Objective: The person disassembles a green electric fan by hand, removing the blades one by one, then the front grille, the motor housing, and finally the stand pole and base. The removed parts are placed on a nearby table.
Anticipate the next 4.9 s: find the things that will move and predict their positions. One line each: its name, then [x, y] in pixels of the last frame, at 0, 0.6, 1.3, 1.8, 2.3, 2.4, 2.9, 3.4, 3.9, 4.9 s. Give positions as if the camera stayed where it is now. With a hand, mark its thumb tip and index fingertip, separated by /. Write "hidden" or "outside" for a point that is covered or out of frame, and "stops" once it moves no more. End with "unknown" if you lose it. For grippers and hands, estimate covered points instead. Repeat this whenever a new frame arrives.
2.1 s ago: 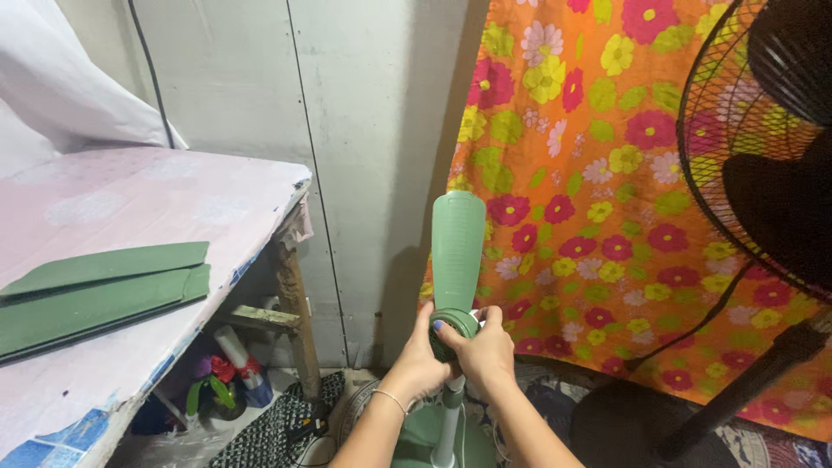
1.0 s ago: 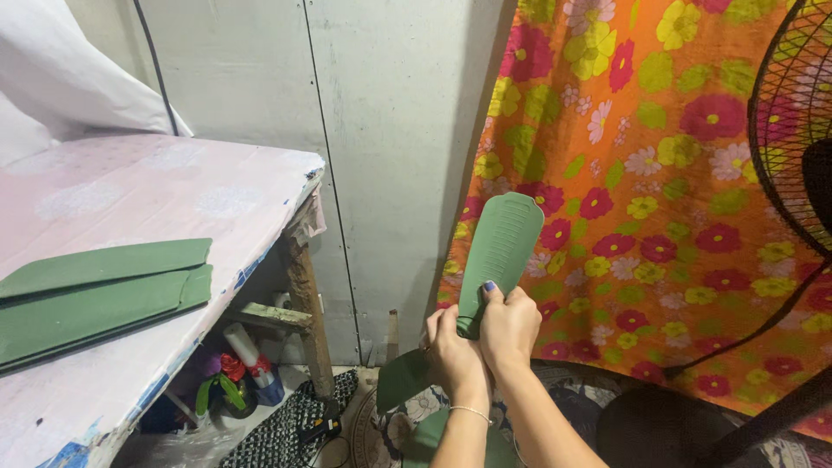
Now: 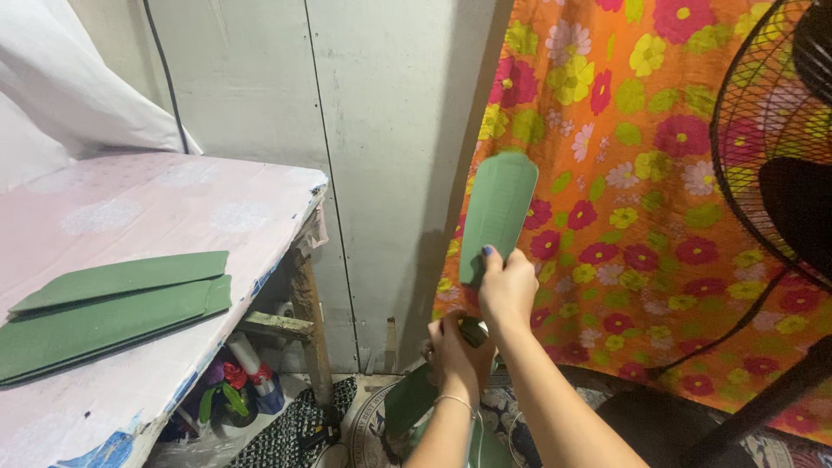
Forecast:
green fan blade: [497, 218] [506, 251] [406, 257] [208, 216] [170, 243] [179, 252] [196, 252] [139, 264] stops
green fan blade: [410, 400] [410, 400] [410, 400] [410, 400] [410, 400] [410, 400] [410, 400] [426, 405] [443, 411] [452, 423]
green fan motor head: [465, 334] [464, 346] [464, 346] [464, 346] [464, 346] [464, 346] [464, 346] [447, 347] [462, 345] [463, 340]
left hand: [497, 339]/[465, 316] [487, 318]/[479, 279] [359, 239]/[330, 186] [111, 232]/[75, 194] [32, 254]/[44, 257] [57, 262]/[69, 277] [106, 244]/[109, 247] [416, 369]/[415, 347] [457, 406]/[428, 355] [470, 376]/[454, 366]
right hand: [491, 246]/[495, 258] [504, 279]/[492, 283] [456, 300]/[467, 288] [265, 274]/[270, 235] [188, 268]/[200, 234] [192, 272]/[196, 255] [288, 279]/[290, 253] [456, 347]/[469, 315] [490, 356]/[478, 313] [446, 368]/[479, 311]

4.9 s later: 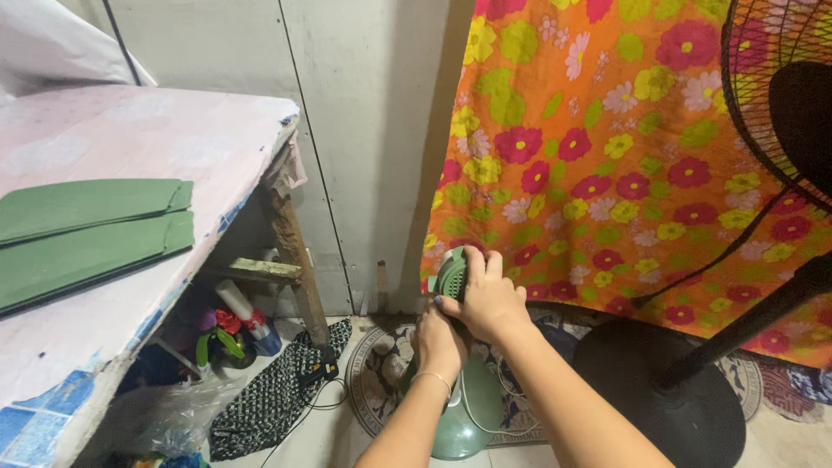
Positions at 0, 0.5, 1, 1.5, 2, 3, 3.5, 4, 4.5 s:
green fan blade: [444, 358] [448, 363] [450, 364] [451, 367] [457, 375] [449, 364] [464, 395] [465, 367] [481, 339]
green fan motor head: [454, 277] [461, 267] [461, 267] [459, 275] [481, 277] [473, 258] [485, 228] [472, 259] [470, 265]
left hand: [461, 312]/[445, 304] [469, 312]/[459, 299] [464, 315]/[463, 298] [446, 324]/[436, 285] [497, 287]/[468, 232] [487, 255]/[455, 233] [493, 230]/[455, 206] [487, 257]/[452, 232] [477, 256]/[439, 228]
right hand: [437, 304]/[470, 246] [443, 296]/[479, 242] [446, 297]/[477, 245] [442, 303]/[474, 244] [452, 318]/[465, 326] [455, 294]/[452, 289] [459, 345]/[467, 339] [466, 319]/[473, 321] [493, 296]/[496, 288]

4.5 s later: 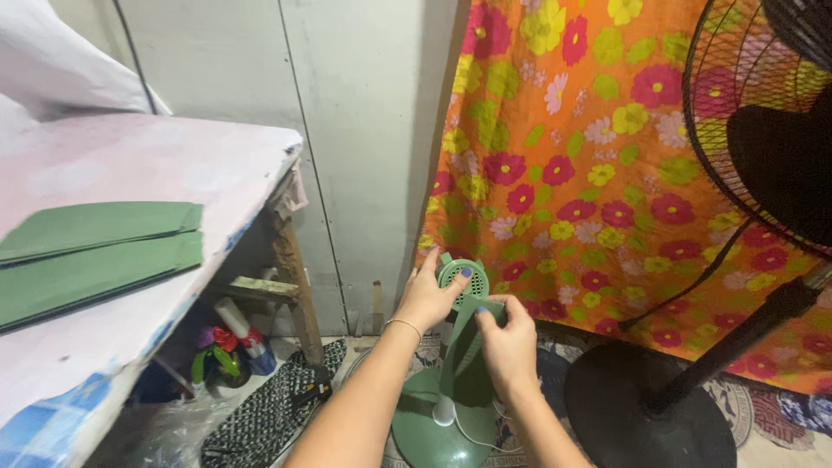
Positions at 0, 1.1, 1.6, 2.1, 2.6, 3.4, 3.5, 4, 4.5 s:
green fan blade: [471, 354] [220, 216] [162, 228] [162, 238] [119, 239] [119, 239] [119, 239] [119, 239] hidden
fan stand with white pole and green base: [443, 406] [443, 406] [443, 406] [443, 406] [443, 406] [443, 406] [443, 406] [451, 382] [451, 388]
left hand: [467, 273]/[433, 247] [153, 208]/[151, 165] [94, 283]/[95, 218] [107, 280]/[144, 237] [377, 284]/[396, 246] [430, 341]/[439, 331] [431, 347]/[437, 337] [453, 343]/[437, 317] [468, 347]/[448, 318]
right hand: [481, 312]/[484, 304] [210, 220]/[226, 184] [166, 287]/[171, 241] [194, 296]/[196, 251] [369, 298]/[362, 273] [504, 339]/[501, 307] [507, 343]/[503, 312] [504, 346]/[500, 320] [503, 360]/[499, 338]

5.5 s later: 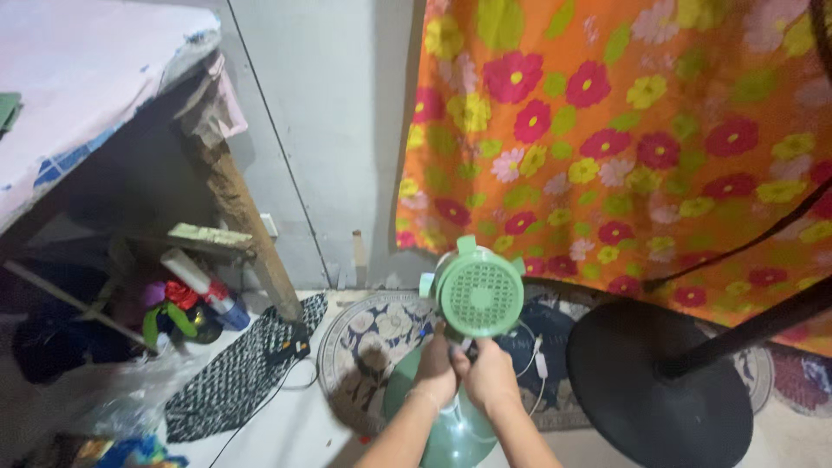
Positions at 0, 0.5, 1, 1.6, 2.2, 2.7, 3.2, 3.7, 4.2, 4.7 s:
green fan motor head: [480, 294] [472, 282] [470, 256] [468, 229] [464, 183] [467, 173] [469, 178] [466, 184] [462, 204] [461, 205]
fan stand with white pole and green base: [450, 406] [443, 396] [445, 393] [446, 391] [446, 364] [449, 357] [450, 360] [447, 364] [454, 382] [450, 378]
left hand: [452, 330]/[460, 334] [448, 325]/[464, 326] [449, 312]/[461, 313] [444, 305]/[456, 314] [437, 270]/[452, 271] [462, 272]/[448, 264] [441, 257]/[455, 257] [460, 277]/[454, 273] [426, 275]/[440, 276] [450, 279]/[450, 285]
right hand: [457, 351]/[469, 338] [457, 334]/[464, 317] [447, 309]/[468, 304] [448, 294]/[469, 288] [444, 255]/[466, 250] [447, 246]/[468, 238] [449, 253]/[469, 243] [445, 258]/[465, 251] [442, 273]/[461, 258] [443, 274]/[462, 264]

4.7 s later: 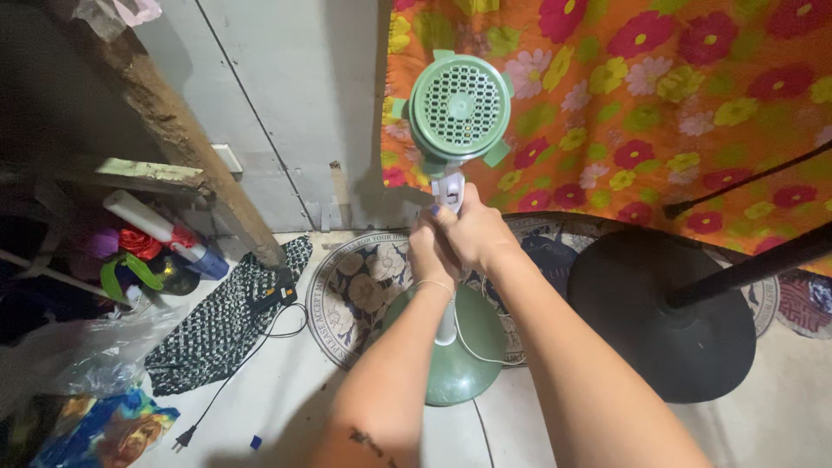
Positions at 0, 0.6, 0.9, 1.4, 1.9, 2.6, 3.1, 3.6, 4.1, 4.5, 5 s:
green fan motor head: [459, 108] [460, 109] [468, 117] [473, 117] [474, 118] [462, 130] [460, 137] [460, 142] [473, 137] [469, 134] [462, 152]
fan stand with white pole and green base: [447, 328] [449, 318] [463, 336] [448, 324] [446, 325] [450, 330] [443, 324] [446, 326] [445, 329] [443, 323] [445, 332]
left hand: [445, 217]/[445, 225] [449, 221]/[450, 223] [441, 225]/[445, 226] [441, 221]/[443, 217] [456, 233]/[451, 230] [447, 225]/[445, 225] [443, 236]/[450, 236] [451, 245]/[446, 230] [467, 257]/[458, 250] [447, 252]/[439, 248] [447, 248]/[443, 241]
right hand: [437, 208]/[459, 198] [438, 210]/[462, 197] [443, 211]/[465, 199] [446, 214]/[463, 202] [442, 211]/[461, 194] [434, 220]/[462, 209] [434, 226]/[462, 209] [433, 230]/[462, 217] [436, 227]/[460, 207] [439, 225]/[460, 209] [431, 236]/[454, 209]

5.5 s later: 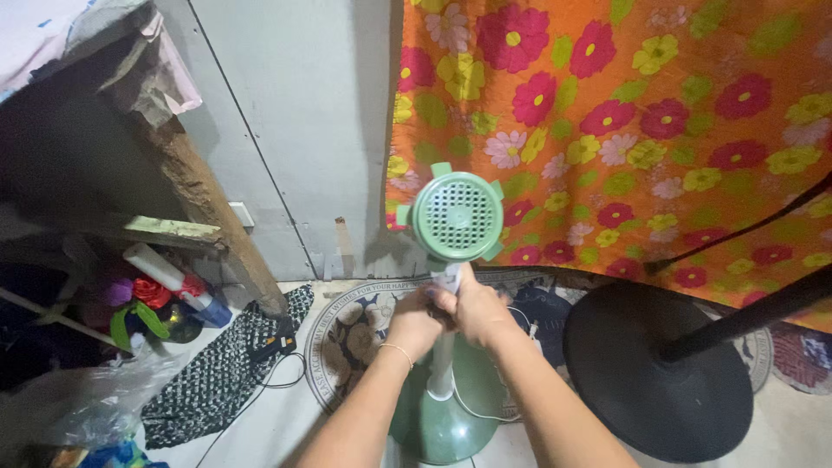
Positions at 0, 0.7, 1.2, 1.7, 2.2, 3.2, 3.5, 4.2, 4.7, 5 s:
green fan motor head: [458, 217] [470, 192] [470, 181] [477, 183] [473, 165] [474, 182] [480, 188] [542, 56] [541, 71] [576, 47]
fan stand with white pole and green base: [442, 373] [449, 384] [449, 383] [444, 384] [439, 384] [433, 384] [438, 384] [444, 392] [433, 398] [432, 419]
left hand: [454, 316]/[444, 292] [452, 302]/[446, 293] [464, 314]/[446, 293] [462, 329]/[449, 305] [450, 328]/[445, 298] [436, 270]/[454, 261] [454, 273]/[467, 263] [458, 297]/[450, 296] [455, 277]/[448, 273] [488, 272]/[470, 238]
right hand: [431, 289]/[455, 258] [438, 266]/[451, 262] [439, 262]/[451, 252] [444, 262]/[456, 271] [446, 250]/[456, 265] [422, 270]/[438, 252] [429, 269]/[449, 251] [443, 189]/[472, 173] [447, 208]/[475, 188] [468, 221]/[496, 186]

